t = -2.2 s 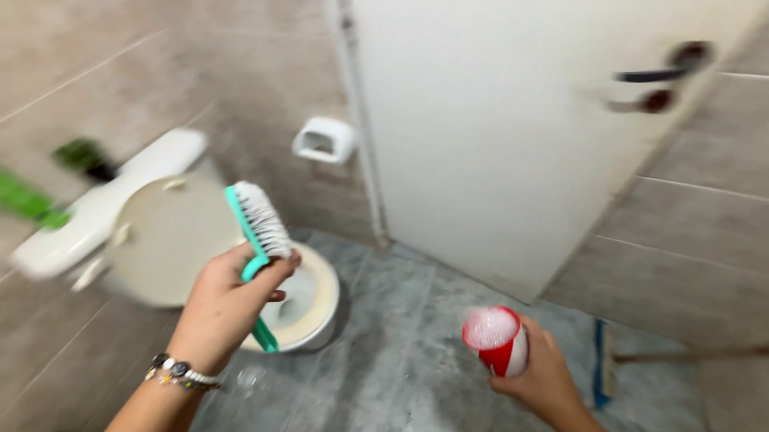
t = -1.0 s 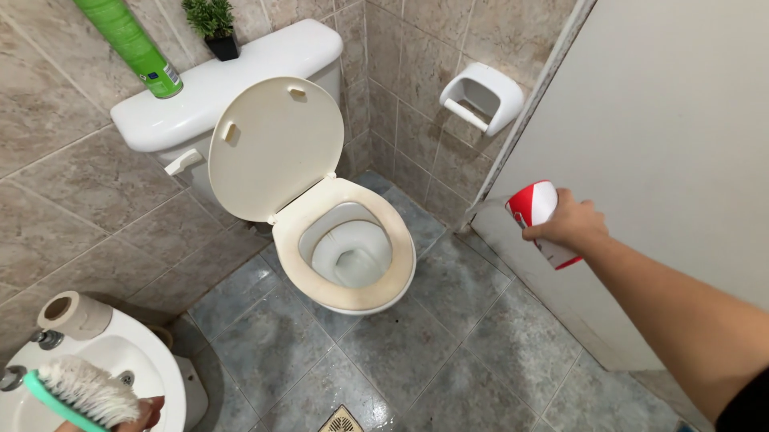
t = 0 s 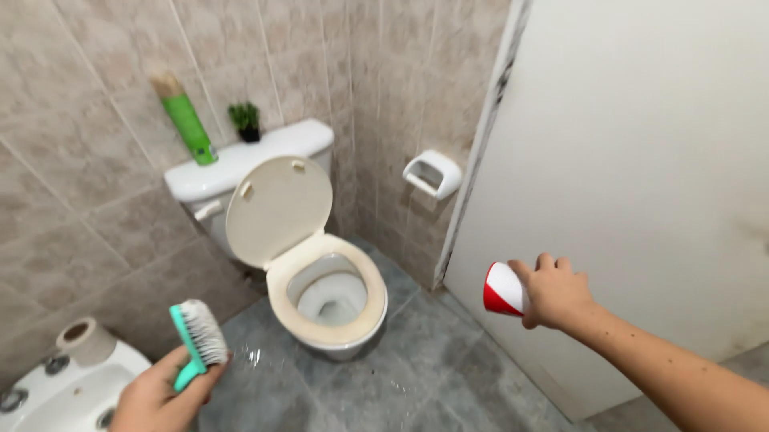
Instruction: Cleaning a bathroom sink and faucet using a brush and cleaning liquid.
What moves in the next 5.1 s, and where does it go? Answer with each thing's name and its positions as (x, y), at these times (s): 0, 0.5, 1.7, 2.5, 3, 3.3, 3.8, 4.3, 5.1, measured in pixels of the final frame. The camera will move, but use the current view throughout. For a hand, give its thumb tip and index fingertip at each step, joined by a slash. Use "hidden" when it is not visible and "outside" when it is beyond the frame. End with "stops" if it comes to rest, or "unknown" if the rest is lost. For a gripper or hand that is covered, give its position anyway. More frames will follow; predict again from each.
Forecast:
teal scrub brush with white bristles: (196, 358) (428, 273) hidden hidden hidden hidden hidden outside outside
red and white plastic cup: (514, 292) outside hidden hidden hidden hidden hidden hidden hidden
left hand: (220, 367)/(220, 353) (440, 295)/(425, 306) unknown
right hand: (528, 324)/(514, 265) outside unknown

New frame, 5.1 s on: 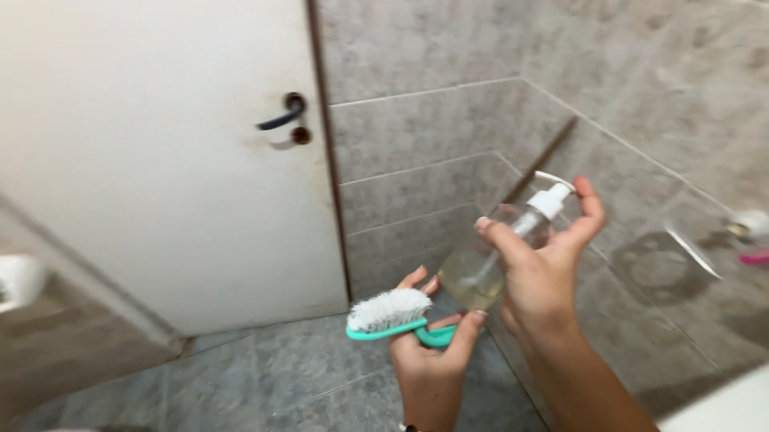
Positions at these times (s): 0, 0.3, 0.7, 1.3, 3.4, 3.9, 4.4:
teal scrub brush with white bristles: (415, 324) (567, 326) (698, 405) outside hidden hidden hidden
clear soap pump bottle: (501, 250) outside outside outside hidden hidden outside
left hand: (478, 312)/(426, 274) (600, 338)/(584, 338) (754, 416)/(701, 404) outside/(748, 411) unknown
right hand: (488, 222)/(573, 186) outside unknown

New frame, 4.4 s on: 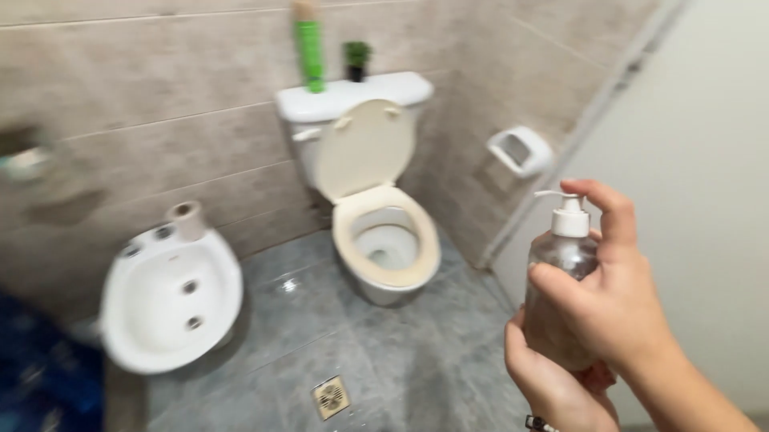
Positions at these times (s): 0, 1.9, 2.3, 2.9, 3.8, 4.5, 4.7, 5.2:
clear soap pump bottle: (562, 282) hidden outside (347, 177) (351, 174) (661, 254) (696, 264) (684, 255)
right hand: (547, 276)/(566, 190) outside outside (320, 160)/(328, 111) (332, 162)/(337, 121) (649, 225)/(685, 192) (682, 234)/(723, 201) (677, 224)/(722, 184)

